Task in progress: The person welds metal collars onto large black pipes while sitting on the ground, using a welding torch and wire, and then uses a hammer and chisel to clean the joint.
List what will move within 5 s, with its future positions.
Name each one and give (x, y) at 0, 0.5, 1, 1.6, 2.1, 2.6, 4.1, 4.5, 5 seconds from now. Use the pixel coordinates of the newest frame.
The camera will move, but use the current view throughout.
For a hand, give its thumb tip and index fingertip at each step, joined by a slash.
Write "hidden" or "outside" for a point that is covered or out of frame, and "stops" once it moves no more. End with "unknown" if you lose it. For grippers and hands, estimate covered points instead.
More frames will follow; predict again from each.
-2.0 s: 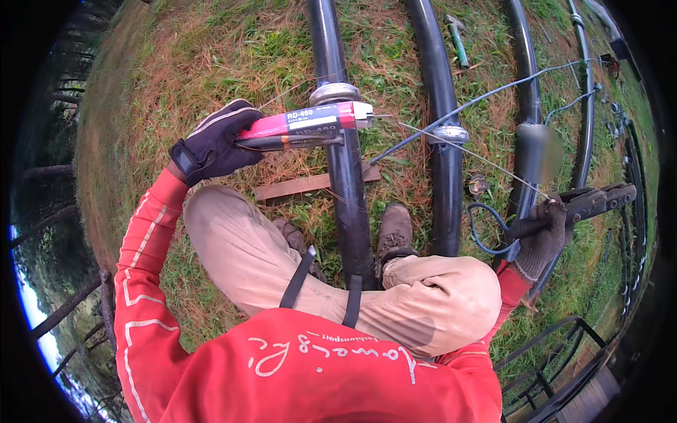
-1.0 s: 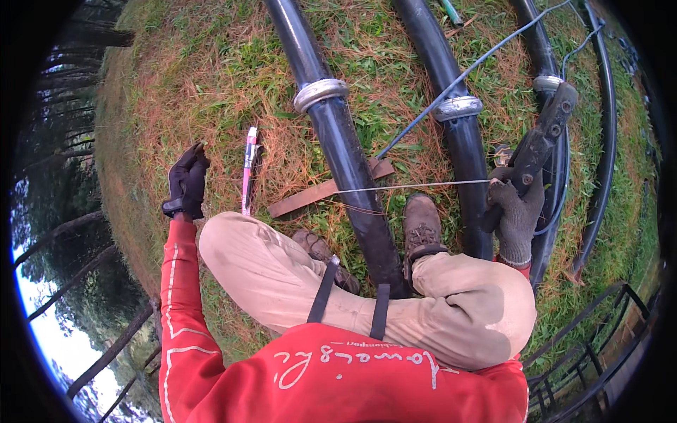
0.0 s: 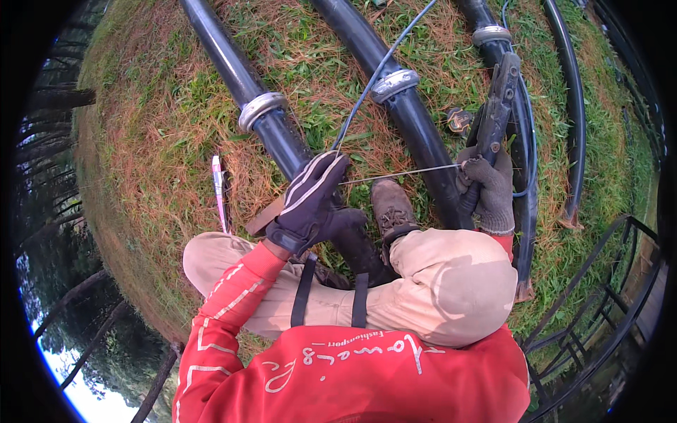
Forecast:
black electrode holder: (494, 122) (474, 90) (451, 88) (461, 97) stops
long welding electrode rod: (400, 173) (378, 153) (186, 162) (149, 156) (166, 139) (170, 139) (226, 171) (235, 161) (242, 153)
green-handled hatchet: outside outside outside outside outside outside outside outside (376, 38)
short thin metal rod: (343, 137) (347, 144) (190, 119) (188, 130) (207, 119) (207, 120) (261, 166) (271, 161) hidden
short metal rod stub: hidden hidden hidden hidden hidden (307, 81) (278, 179) (290, 171) (295, 168)
left hand: (359, 213)/(348, 158) (344, 184)/(346, 165) (215, 145)/(214, 130) (200, 153)/(206, 145) (221, 144)/(224, 137) (222, 142)/(225, 137) (261, 182)/(269, 186) (271, 176)/(277, 179) (286, 165)/(289, 172)
right hand: (469, 165)/(472, 141) (450, 132)/(475, 97) (453, 93)/(465, 74) (308, 120)/(310, 118) (308, 121)/(312, 118) (305, 103)/(309, 101) (373, 4)/outside outside (375, 103)/(372, 68)

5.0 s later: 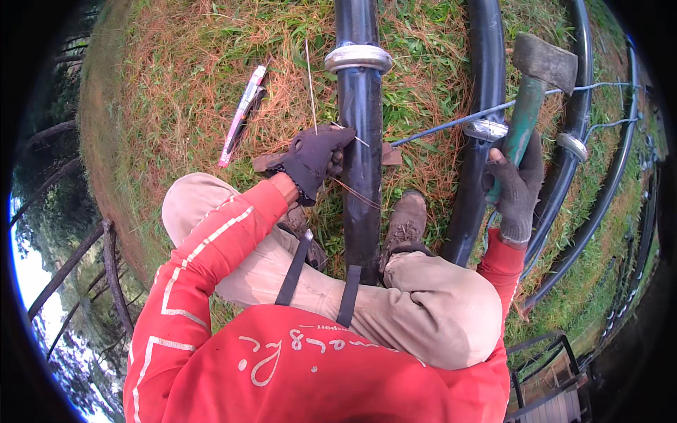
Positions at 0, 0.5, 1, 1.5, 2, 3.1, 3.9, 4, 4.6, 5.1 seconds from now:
long welding electrode rod: (311, 87) (317, 84) (324, 81) (321, 81) (327, 80) (333, 79) (331, 77) (331, 75) (305, 46) (347, 44)
green-handled hatchet: (528, 104) (397, 172) (406, 168) (405, 169) (416, 168) (409, 171) (414, 170) (418, 169) (518, 60) (522, 40)
short thin metal rod: hidden hidden hidden hidden hidden hidden hidden hidden (347, 75) (387, 84)
short metal rod stub: (358, 139) (358, 135) (358, 132) (362, 135) (367, 139) (364, 138) (369, 139) (368, 139) (371, 118) (389, 136)
left hand: (352, 130)/(348, 138) (352, 126)/(350, 137) (359, 129)/(356, 136) (357, 127)/(355, 138) (360, 127)/(354, 137) (360, 131)/(358, 136) (358, 126)/(353, 135) (356, 124)/(353, 132) (349, 105)/(354, 114) (381, 125)/(381, 131)
right hand: (494, 156)/(506, 122) (410, 199)/(416, 168) (417, 197)/(422, 166) (416, 195)/(421, 164) (425, 197)/(431, 167) (423, 201)/(426, 171) (427, 200)/(437, 170) (429, 196)/(440, 167) (492, 73)/(496, 72) (388, 150)/(387, 163)

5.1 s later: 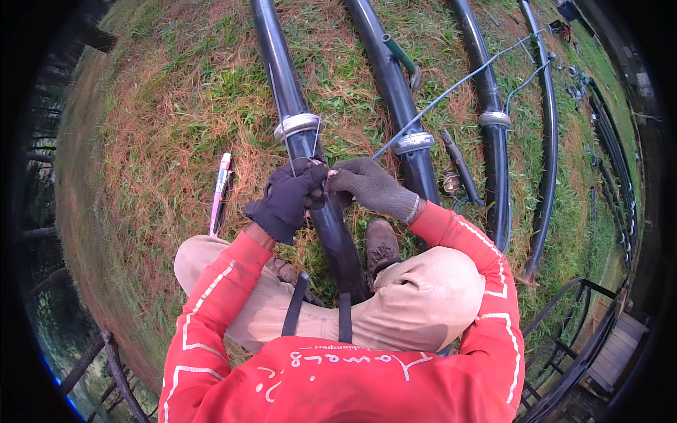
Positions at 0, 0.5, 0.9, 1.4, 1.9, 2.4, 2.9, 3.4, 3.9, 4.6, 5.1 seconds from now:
black electrode holder: (460, 166) (460, 166) (460, 166) (460, 166) (455, 161) (454, 162) (526, 183) (477, 208) (469, 214) (484, 212) (535, 188)
long welding electrode rod: (281, 118) (248, 111) (275, 118) (296, 129) (315, 121) (346, 140) (389, 193) (386, 200) (383, 204) (383, 201) (448, 73)
short thin metal rod: (316, 137) (287, 202) (311, 138) (324, 148) (353, 150) (363, 159) (360, 176) (365, 172) (368, 174) (350, 169) (312, 152)
short metal rod stub: (329, 173) (310, 155) (325, 171) (324, 185) (344, 202) hidden hidden hidden hidden hidden (322, 188)
left hand: (321, 168)/(324, 173) (294, 143)/(299, 152) (314, 159)/(316, 165) (329, 176)/(328, 184) (336, 187)/(335, 190) (345, 199)/(345, 196) (332, 206)/(342, 195) (333, 207)/(346, 193) (338, 206)/(347, 194) (320, 200)/(332, 189) (310, 179)/(312, 185)
right hand: (331, 182)/(335, 193) (349, 213)/(353, 211) (333, 178)/(337, 187) (335, 193)/(346, 197) (456, 156)/(468, 156) (455, 177)/(465, 177) (498, 199)/(509, 180) (478, 213)/(498, 183) (475, 215)/(491, 183) (481, 217)/(496, 184) (505, 214)/(523, 182)

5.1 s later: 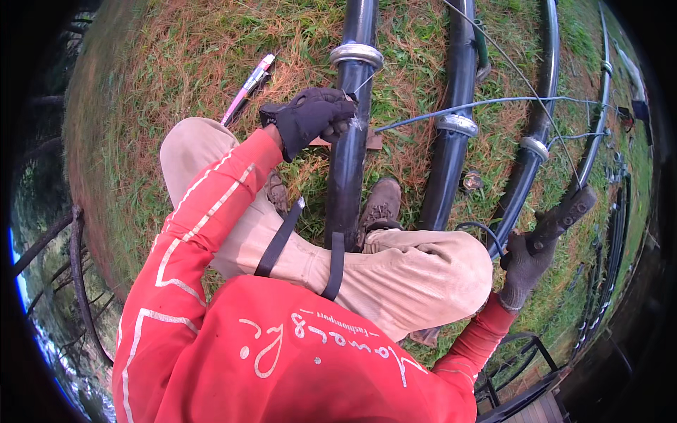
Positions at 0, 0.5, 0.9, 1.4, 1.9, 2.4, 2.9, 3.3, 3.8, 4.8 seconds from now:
black electrode holder: (552, 225) (537, 178) (534, 179) (524, 165) (517, 168) (498, 153) (442, 143) (429, 137) (415, 147) (440, 152)
long welding electrode rod: (527, 82) (447, 45) (447, 65) (436, 56) (437, 65) (415, 64) (353, 76) (344, 80) (341, 89) (356, 84)
short thin metal rod: (365, 82) (337, 74) (319, 69) (329, 73) hidden hidden hidden hidden hidden hidden
short metal rod stub: (358, 122) (326, 71) (345, 83) (342, 83) (346, 79) (345, 80) (347, 72) (347, 72) (348, 72) (340, 73)
left hand: (351, 108)/(349, 114) (315, 70)/(316, 78) (335, 81)/(335, 90) (334, 86)/(334, 91) (340, 81)/(342, 89) (337, 92)/(341, 93) (335, 79)/(341, 81) (340, 79)/(345, 83) (340, 79)/(346, 83) (331, 80)/(337, 87)
right hand: (517, 232)/(545, 214) (501, 203)/(535, 175) (498, 207)/(542, 182) (491, 201)/(535, 170) (487, 206)/(532, 176) (484, 202)/(529, 162) (472, 194)/(473, 147) (462, 182)/(454, 135) (457, 185)/(443, 146) (474, 200)/(469, 157)

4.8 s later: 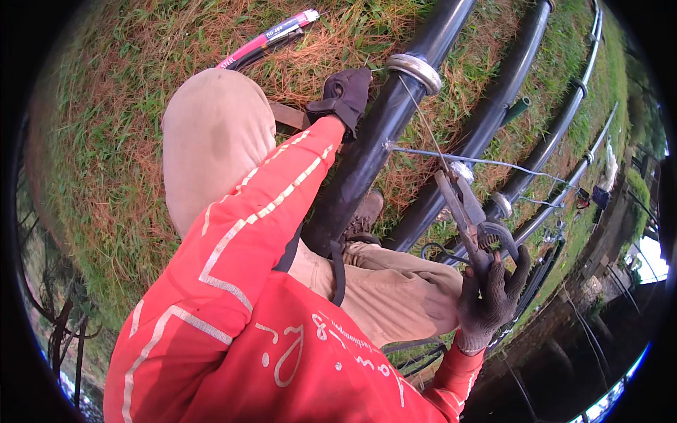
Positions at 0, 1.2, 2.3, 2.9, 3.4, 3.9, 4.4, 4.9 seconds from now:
black electrode holder: (470, 224) (467, 213) (464, 214) (463, 210) (465, 210) (487, 208) (510, 200) (470, 213)
long welding electrode rod: (423, 118) (415, 110) (417, 117) (414, 110) (415, 110) (430, 104) (466, 96) (418, 110)
left hand: (367, 73)/(367, 81) (370, 76)/(369, 80) (382, 80)/(381, 86) (381, 78)/(380, 84) (378, 79)/(378, 83) (369, 78)/(367, 80) (365, 73)/(361, 79) (364, 75)/(364, 78)
right hand: (478, 270)/(499, 252) (476, 258)/(495, 236) (477, 258)/(497, 235) (474, 254)/(492, 232) (476, 253)/(495, 230) (487, 247)/(510, 226) (481, 249)/(502, 229) (476, 255)/(496, 232)

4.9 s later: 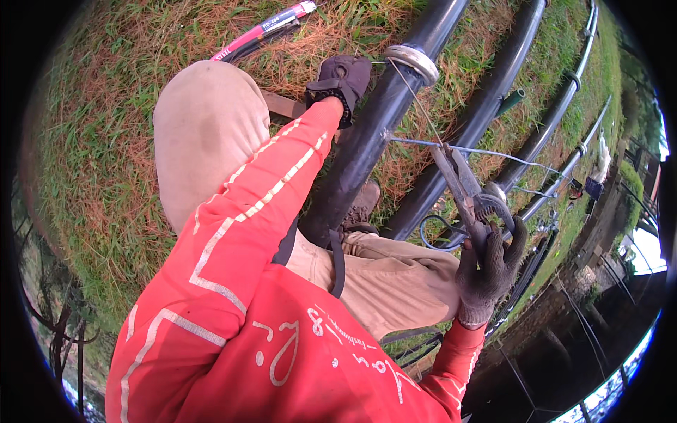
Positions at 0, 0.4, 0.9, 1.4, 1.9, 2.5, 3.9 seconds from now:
black electrode holder: (469, 201) (467, 199) (467, 197) (466, 201) (465, 198) (482, 195) (468, 193)
left hand: (359, 65)/(358, 68) (358, 63)/(360, 65) (360, 62)/(361, 64) (357, 61)/(358, 64) (362, 61)/(362, 63) (348, 55)/(351, 61) (363, 61)/(359, 70)

